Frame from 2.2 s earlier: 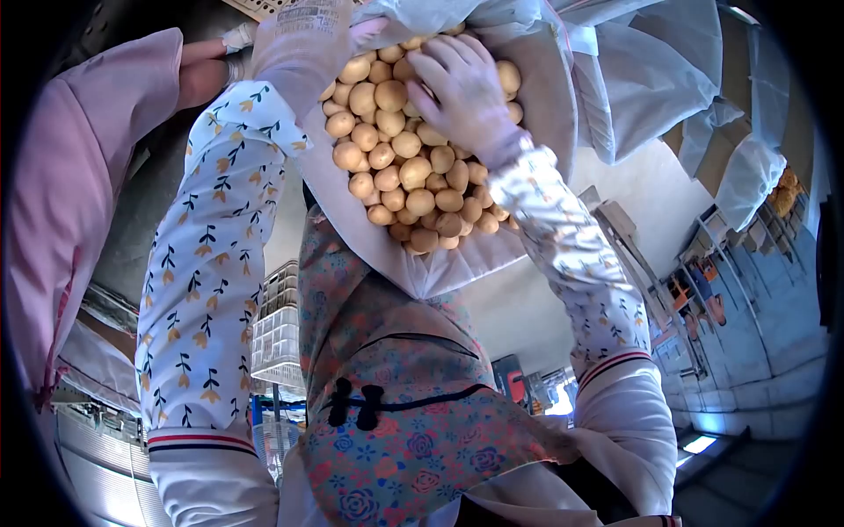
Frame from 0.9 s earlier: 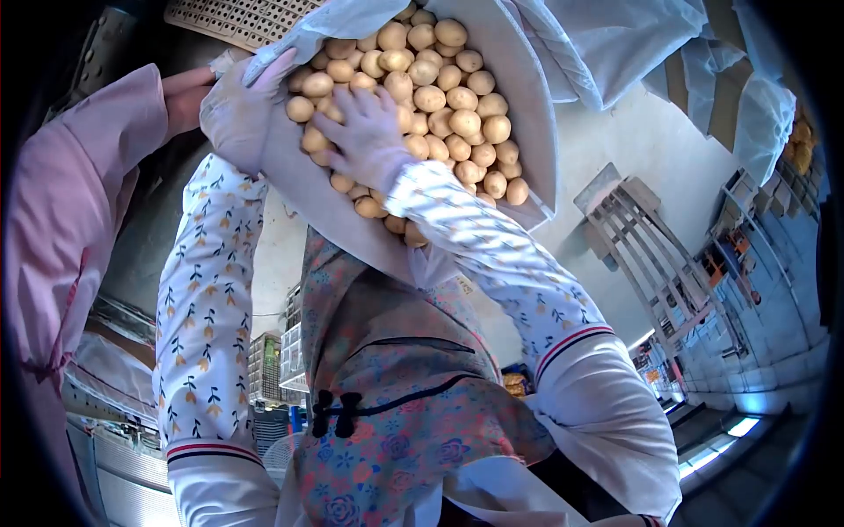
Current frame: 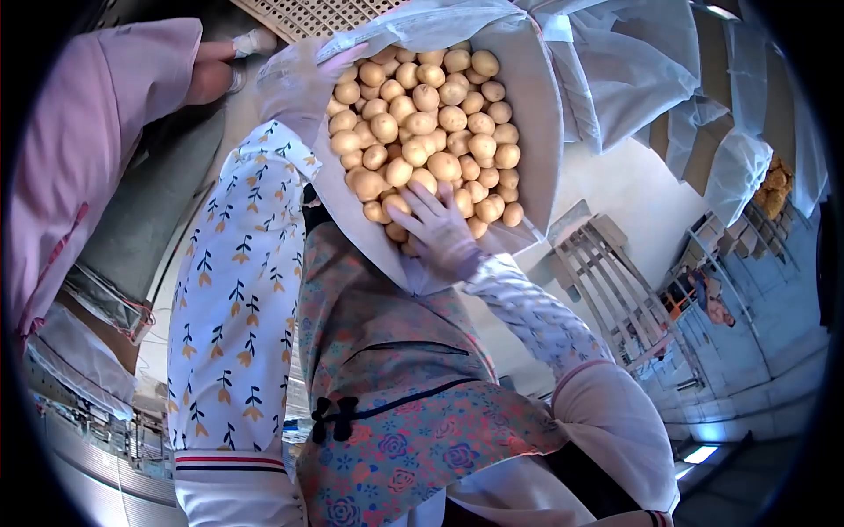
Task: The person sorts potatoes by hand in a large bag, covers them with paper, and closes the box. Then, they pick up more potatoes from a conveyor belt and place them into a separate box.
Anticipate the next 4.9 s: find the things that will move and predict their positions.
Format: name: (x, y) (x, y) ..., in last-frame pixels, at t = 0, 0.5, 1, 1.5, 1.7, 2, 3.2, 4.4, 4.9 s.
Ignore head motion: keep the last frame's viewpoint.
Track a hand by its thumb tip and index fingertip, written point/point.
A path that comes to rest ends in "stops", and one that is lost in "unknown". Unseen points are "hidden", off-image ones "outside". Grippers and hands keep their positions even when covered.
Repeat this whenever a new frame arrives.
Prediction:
right hand: (416, 238)/(397, 209) (402, 35)/(420, 21) (415, 209)/(422, 171) (448, 79)/(457, 56) (412, 87)/(432, 52) (394, 226)/(403, 184) (522, 222)/(522, 227) (513, 228)/(509, 224) (513, 227)/(505, 228)

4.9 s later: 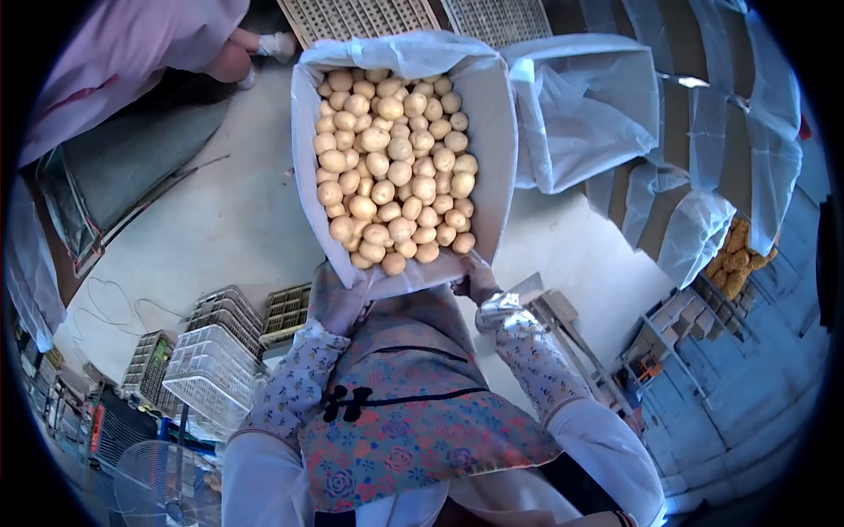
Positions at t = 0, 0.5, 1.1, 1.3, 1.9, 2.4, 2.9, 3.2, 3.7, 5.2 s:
white-lined box of potatoes: (400, 161) (414, 149) (408, 172) (409, 173) (406, 170) (412, 174) (407, 171) (407, 174) (403, 166) (403, 165)
left hand: (369, 274)/(368, 283) (373, 278)/(369, 283) (371, 280)/(375, 296) (372, 280)/(376, 289) (365, 289)/(359, 274) (324, 141)/(311, 137) (314, 128)/(295, 138) (315, 132)/(297, 146) (314, 132)/(287, 141) (315, 131)/(291, 139)
right hand: (463, 252)/(455, 254) (482, 252)/(478, 253) (474, 258)/(467, 256) (474, 257)/(468, 254) (473, 254)/(468, 249) (437, 293)/(432, 296) (407, 206)/(410, 171) (406, 205)/(405, 194) (385, 264)/(369, 241) (345, 229)/(332, 204)

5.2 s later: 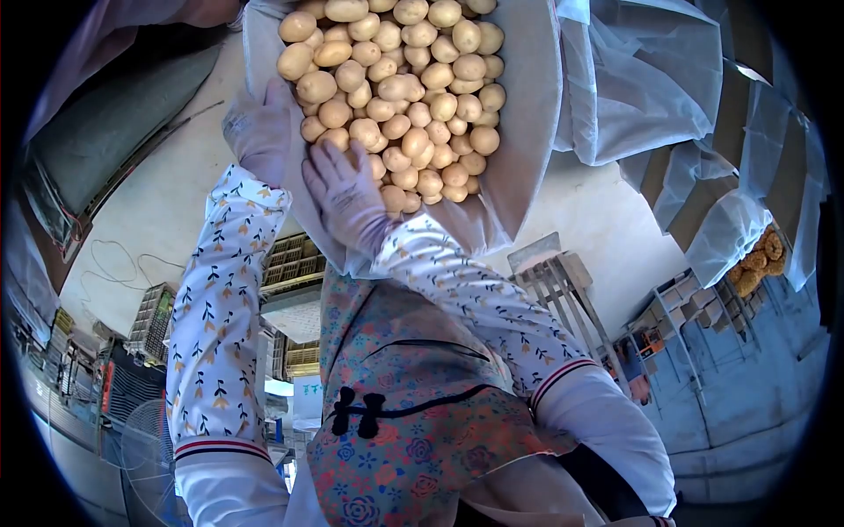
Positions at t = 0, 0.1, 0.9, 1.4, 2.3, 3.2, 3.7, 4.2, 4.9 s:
white-lined box of potatoes: (398, 116) (398, 116) (397, 116) (400, 118) (401, 116) (402, 113) (414, 133) (414, 133) (403, 115)
left hand: (280, 79)/(255, 91) (279, 80)/(254, 91) (279, 77)/(255, 91) (280, 76)/(255, 93) (279, 80)/(256, 88) (282, 52)/(253, 45) (260, 34)/(249, 37) (285, 23)/(260, 19) outside
right hand: (324, 198)/(308, 166) (346, 197)/(327, 167) (417, 77)/(411, 48) (399, 202)/(402, 159) (347, 199)/(332, 167) (520, 4)/outside (531, 18)/(545, 8) outside/(530, 7) (515, 3)/(535, 13)

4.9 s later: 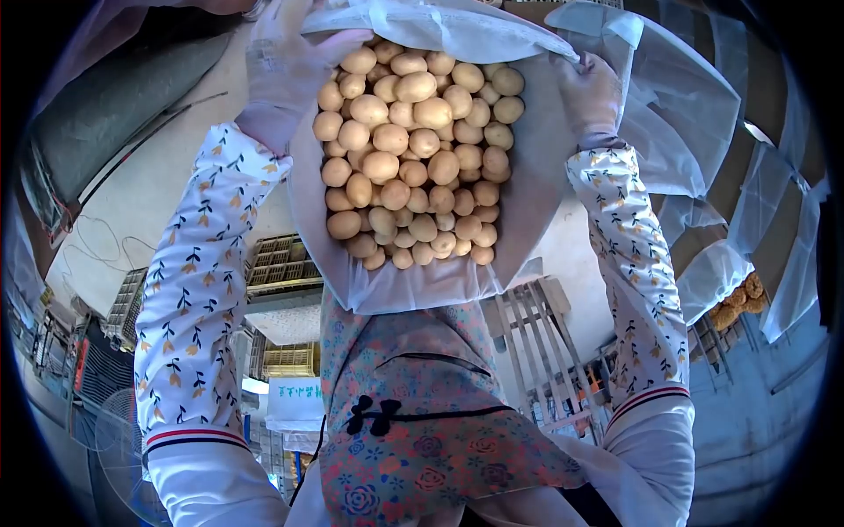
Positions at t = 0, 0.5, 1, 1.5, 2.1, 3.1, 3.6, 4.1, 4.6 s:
white-lined box of potatoes: (422, 155) (419, 166) (422, 160) (418, 157) (422, 164) (409, 175) stops
small yellow potato: hidden hidden hidden (451, 242) (451, 285) (454, 277) (441, 235) hidden hidden
left hand: (369, 9)/outside (355, 22)/(326, 15) (345, 22)/(311, 19) (338, 23)/(312, 8) (340, 21)/(309, 15) (262, 123)/(247, 74) (139, 302)/(143, 297) (82, 316)/(90, 305) (84, 320)/(93, 311)
right hand: (552, 55)/(568, 66) (553, 50)/(571, 49) (393, 177)/(382, 150) (432, 248)/(440, 235) (439, 286)/(447, 272) (445, 276)/(457, 272) (428, 239)/(456, 228) unknown

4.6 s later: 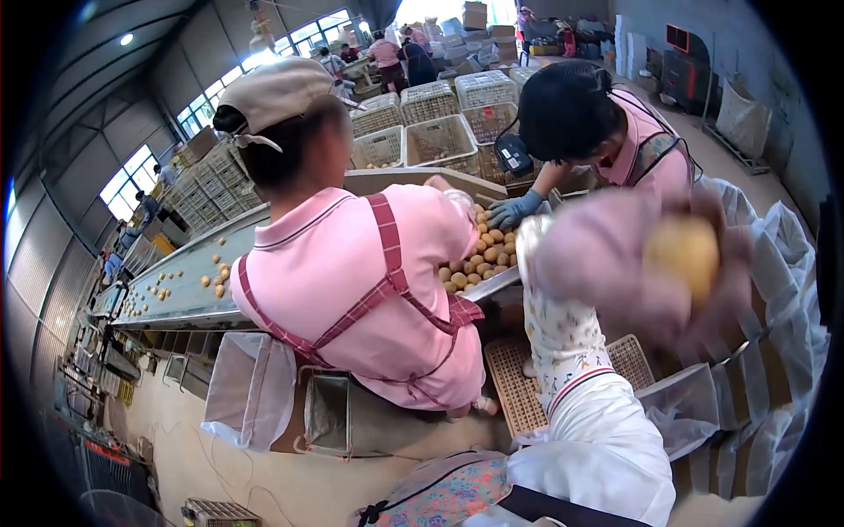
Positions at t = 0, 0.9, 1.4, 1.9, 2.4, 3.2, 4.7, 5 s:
white-lined box of potatoes: (530, 441) (530, 441) (582, 524) (562, 485) (554, 491) stops
blemished yellow potato: hidden hidden hidden hidden hidden hidden (542, 514) (547, 496)
left hand: (369, 499)/(373, 501) (356, 506)/(358, 508) (491, 496)/(485, 478) (543, 441)/(528, 436) stops
right hand: (500, 219)/(547, 156) (523, 520)/(526, 518) outside (550, 476)/(568, 466) (577, 458)/(581, 449) (574, 450)/(577, 443) (537, 514)/(544, 511) (552, 499)/(546, 489)

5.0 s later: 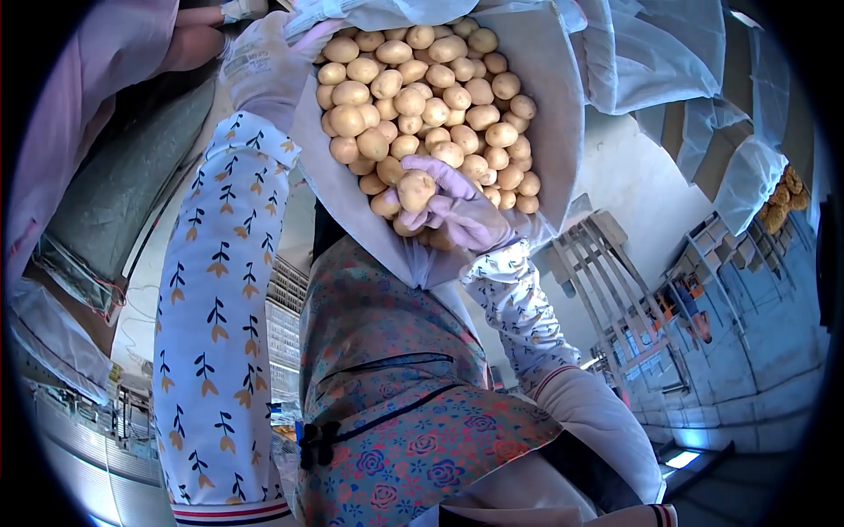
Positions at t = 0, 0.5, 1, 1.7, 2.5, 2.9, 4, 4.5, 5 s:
white-lined box of potatoes: (433, 129) (432, 129) (431, 129) (423, 114) (415, 120) (431, 111) (428, 114) (432, 110) (437, 114)
blemished yellow potato: (415, 190) (420, 198) (412, 222) (211, 172) hidden hidden hidden hidden hidden
right hand: (434, 205)/(405, 159) (446, 219)/(404, 161) (418, 228)/(399, 208) (217, 216)/(173, 151) (404, 31)/(422, 17) (367, 94)/(378, 51) (368, 48)/(381, 45) (432, 195)/(434, 182) (415, 45)/(448, 28)

